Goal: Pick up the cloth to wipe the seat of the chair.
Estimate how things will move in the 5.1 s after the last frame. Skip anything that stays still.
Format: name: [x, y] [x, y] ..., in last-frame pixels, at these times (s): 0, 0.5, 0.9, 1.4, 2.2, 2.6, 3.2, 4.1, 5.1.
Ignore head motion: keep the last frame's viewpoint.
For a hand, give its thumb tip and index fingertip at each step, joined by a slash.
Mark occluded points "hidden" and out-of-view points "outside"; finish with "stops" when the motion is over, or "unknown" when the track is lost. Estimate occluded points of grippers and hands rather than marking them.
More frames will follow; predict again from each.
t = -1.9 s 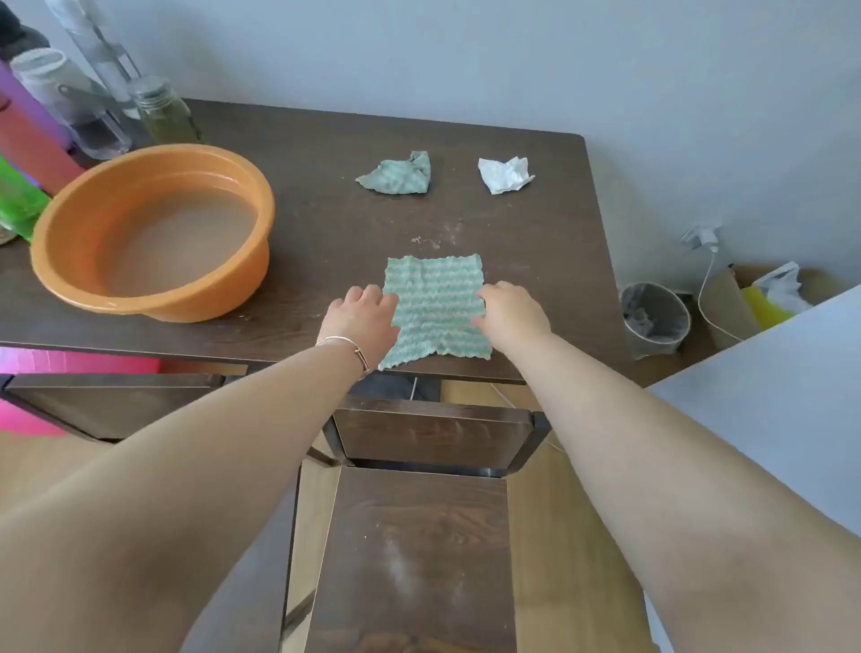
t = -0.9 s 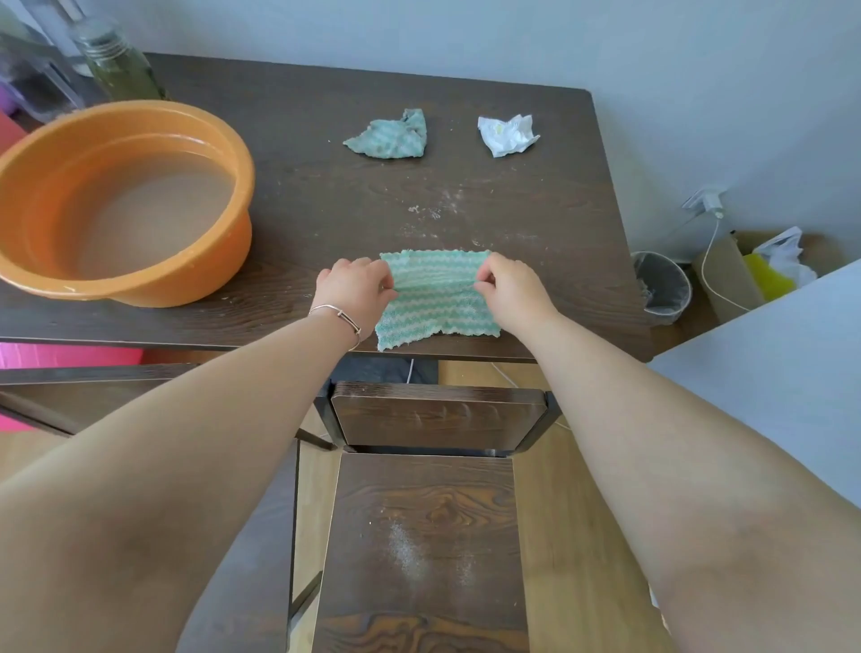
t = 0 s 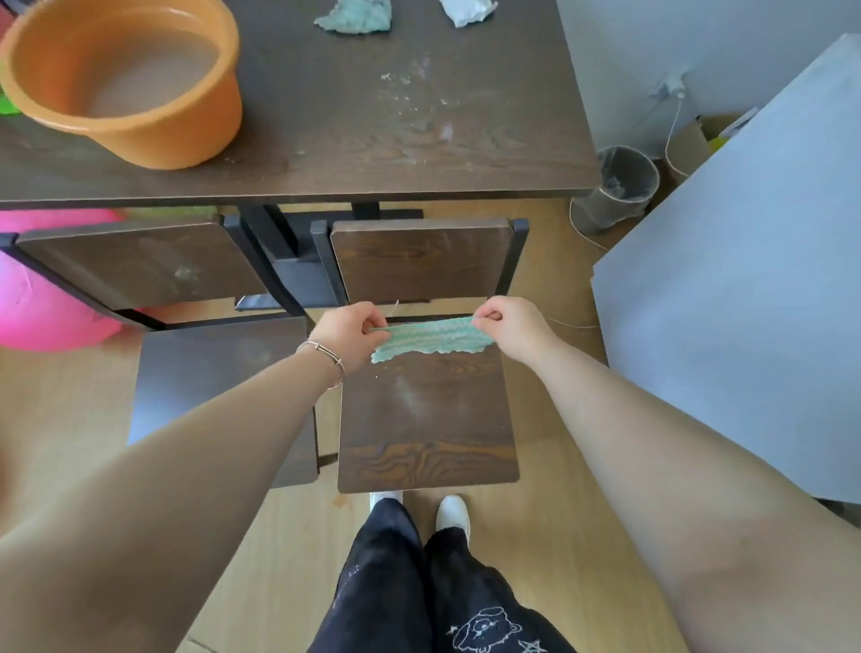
green and white striped cloth: [430, 338] [441, 445] [438, 421] [438, 404] [407, 408] [392, 393] [351, 345] [362, 481] [392, 365]
left hand: [387, 330]/[383, 330] [404, 451]/[401, 449] [405, 416]/[403, 415] [409, 406]/[398, 380] [363, 427]/[345, 400] [347, 414]/[328, 389] [326, 400]/[308, 375] [327, 444]/[310, 422] [347, 408]/[333, 390]
right hand: [477, 317]/[475, 318] [473, 426]/[471, 427] [465, 397]/[463, 399] [460, 387]/[466, 377] [405, 408]/[404, 395] [393, 390]/[390, 381] [352, 350]/[351, 330] [366, 488]/[357, 475] [389, 370]/[392, 350]

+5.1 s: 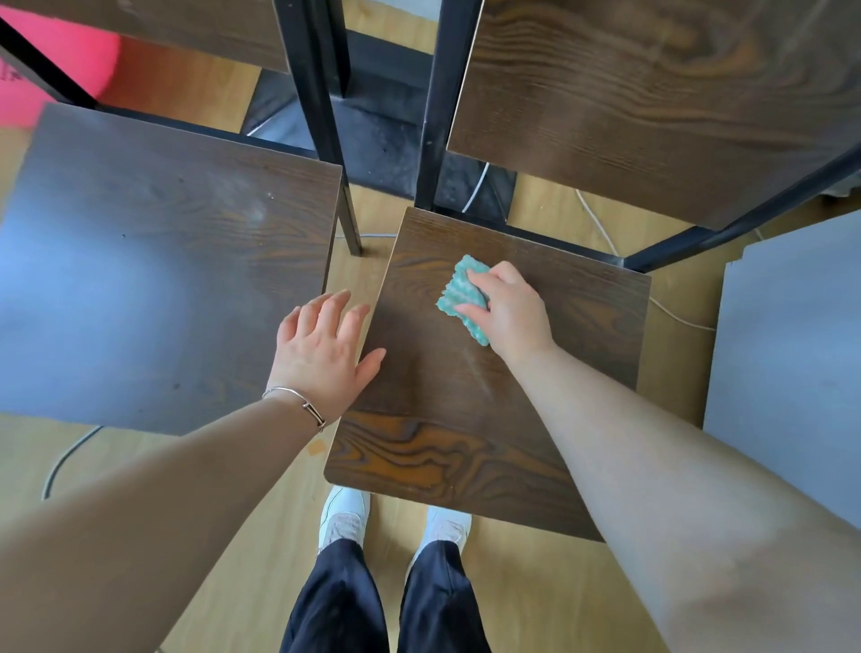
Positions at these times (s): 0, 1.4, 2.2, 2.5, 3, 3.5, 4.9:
green and white striped cloth: [467, 298] [424, 229] [354, 453] [356, 484] [425, 316] [476, 268] [464, 263]
left hand: [377, 348]/[358, 309] [343, 346]/[327, 300] [327, 426]/[309, 376] [324, 443]/[305, 393] [378, 356]/[360, 311] [410, 327]/[393, 281] [434, 324]/[418, 278]
right hand: [460, 304]/[472, 272] [422, 224]/[431, 209] [357, 467]/[350, 445] [364, 504]/[353, 484] [424, 325]/[423, 304] [474, 268]/[481, 253] [464, 264]/[467, 260]

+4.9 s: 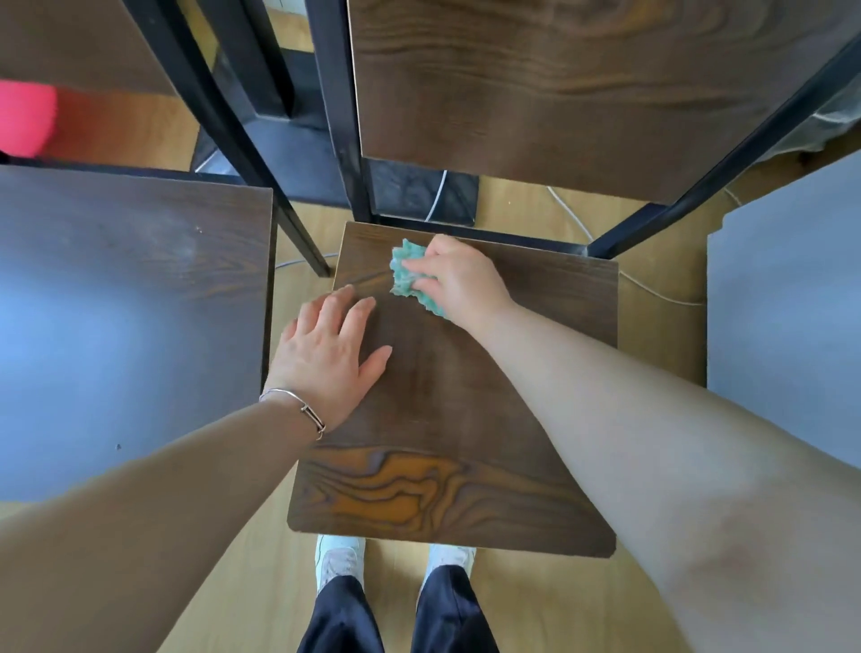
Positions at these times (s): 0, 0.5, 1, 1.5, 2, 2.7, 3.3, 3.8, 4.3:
green and white striped cloth: [413, 275] [472, 316] [416, 507] [444, 435] [549, 262] [447, 495] [547, 358] [587, 278] [508, 467]
left hand: [383, 345]/[363, 298] [396, 358]/[375, 309] [395, 441]/[375, 387] [404, 440]/[383, 387] [434, 359]/[413, 310] [421, 458]/[402, 406] [456, 418]/[432, 370] [505, 341]/[483, 294] [472, 446]/[453, 394]
right hand: [412, 276]/[416, 271] [472, 318]/[473, 304] [422, 524]/[411, 502] [447, 445]/[438, 425] [553, 254]/[562, 251] [456, 520]/[449, 491] [557, 361]/[551, 342] [595, 273]/[596, 272] [511, 474]/[505, 465]

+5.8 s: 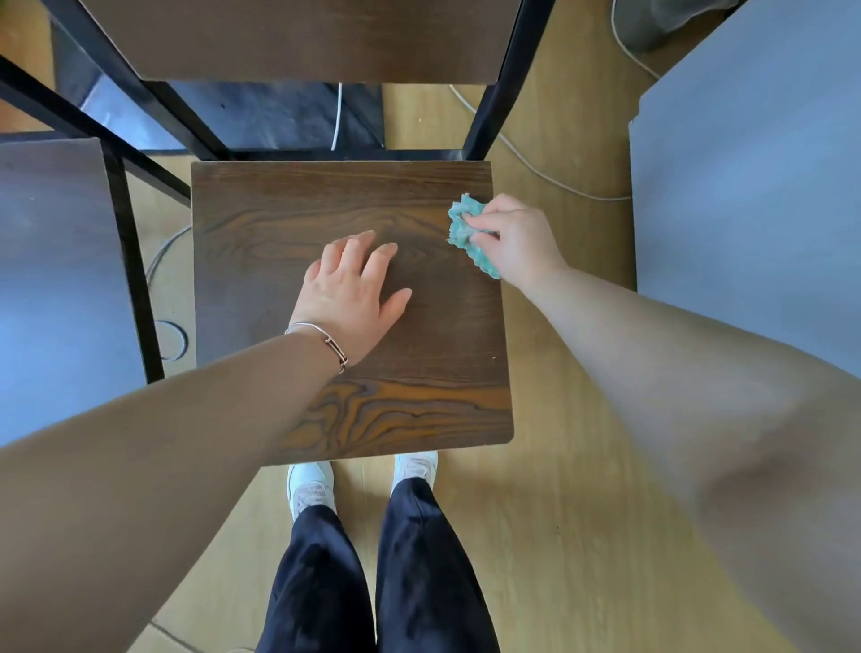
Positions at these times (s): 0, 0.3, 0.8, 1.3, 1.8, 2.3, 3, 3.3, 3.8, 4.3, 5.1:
green and white striped cloth: [471, 233] [454, 338] [416, 441] [475, 195] [478, 312] [474, 435] [495, 275] [478, 278] [431, 405] [464, 433] [401, 417]
left hand: [404, 290]/[385, 244] [405, 332]/[388, 286] [392, 380]/[375, 335] [423, 271]/[403, 225] [426, 315]/[409, 269] [414, 390]/[398, 342] [407, 324]/[395, 270] [409, 304]/[399, 251] [381, 377]/[374, 325] [339, 413]/[332, 362] [251, 406]/[244, 354]
right hand: [470, 229]/[473, 230] [460, 341]/[451, 335] [428, 447]/[415, 432] [480, 193]/[477, 184] [482, 316]/[474, 311] [484, 444]/[472, 427] [505, 273]/[500, 259] [482, 278]/[485, 275] [442, 416]/[432, 393] [476, 438]/[472, 412] [406, 424]/[413, 400]

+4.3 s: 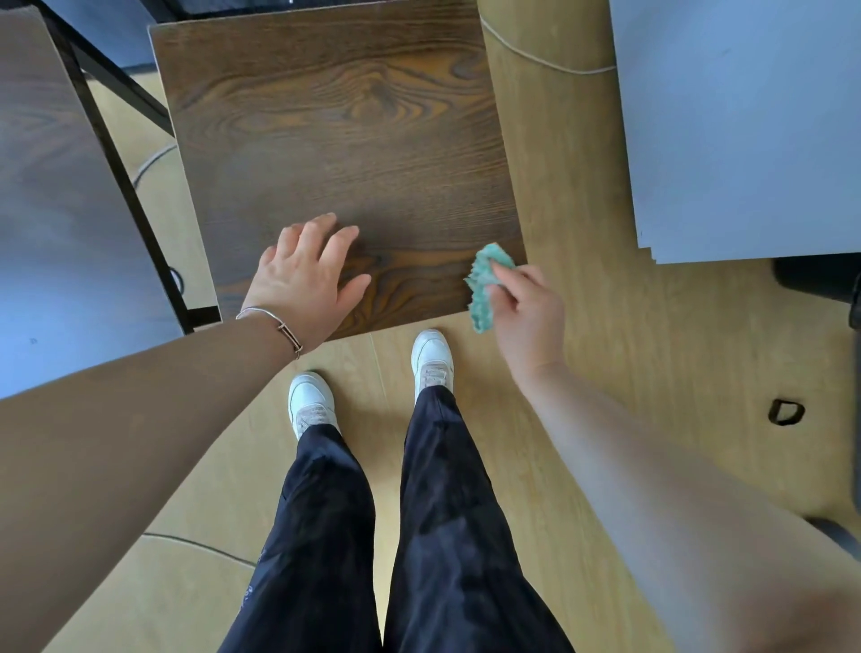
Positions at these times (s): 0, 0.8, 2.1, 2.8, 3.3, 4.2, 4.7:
green and white striped cloth: [487, 284] [422, 284] [178, 61] [201, 179] [262, 346] [351, 109] [304, 301]
left hand: [363, 275]/[346, 229] [275, 276]/[255, 228] [126, 211]/[94, 163] [145, 210]/[114, 165] [188, 254]/[155, 212] [231, 168]/[197, 126] [205, 241]/[172, 203]
right hand: [500, 286]/[492, 262] [428, 289]/[431, 265] [174, 41]/[181, 43] [203, 171]/[222, 175] [269, 344]/[262, 336] [342, 102]/[349, 84] [310, 301]/[309, 292]

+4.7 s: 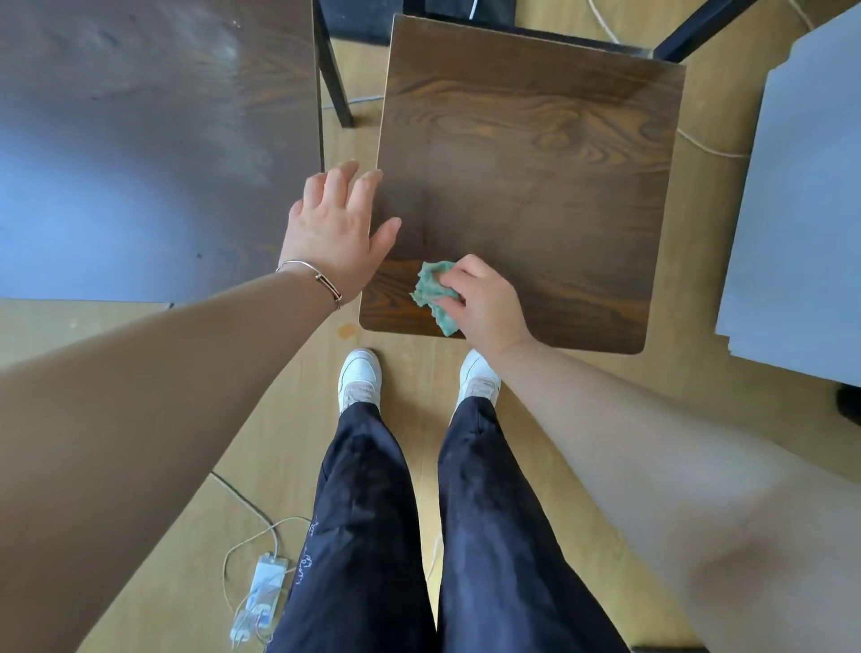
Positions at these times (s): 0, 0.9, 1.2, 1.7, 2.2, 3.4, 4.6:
green and white striped cloth: [437, 295] [640, 157] [587, 185] [439, 311] [349, 339] [525, 211] [571, 228]
left hand: [393, 219]/[371, 175] [488, 164]/[472, 112] [468, 188]/[450, 139] [391, 223]/[372, 175] [315, 252]/[294, 205] [445, 191]/[424, 145] [580, 208]/[562, 201]
right hand: [444, 296]/[444, 288] [645, 148]/[656, 142] [593, 183]/[598, 176] [448, 319]/[445, 298] [361, 348]/[356, 338] [528, 157]/[519, 160] [607, 221]/[597, 217]

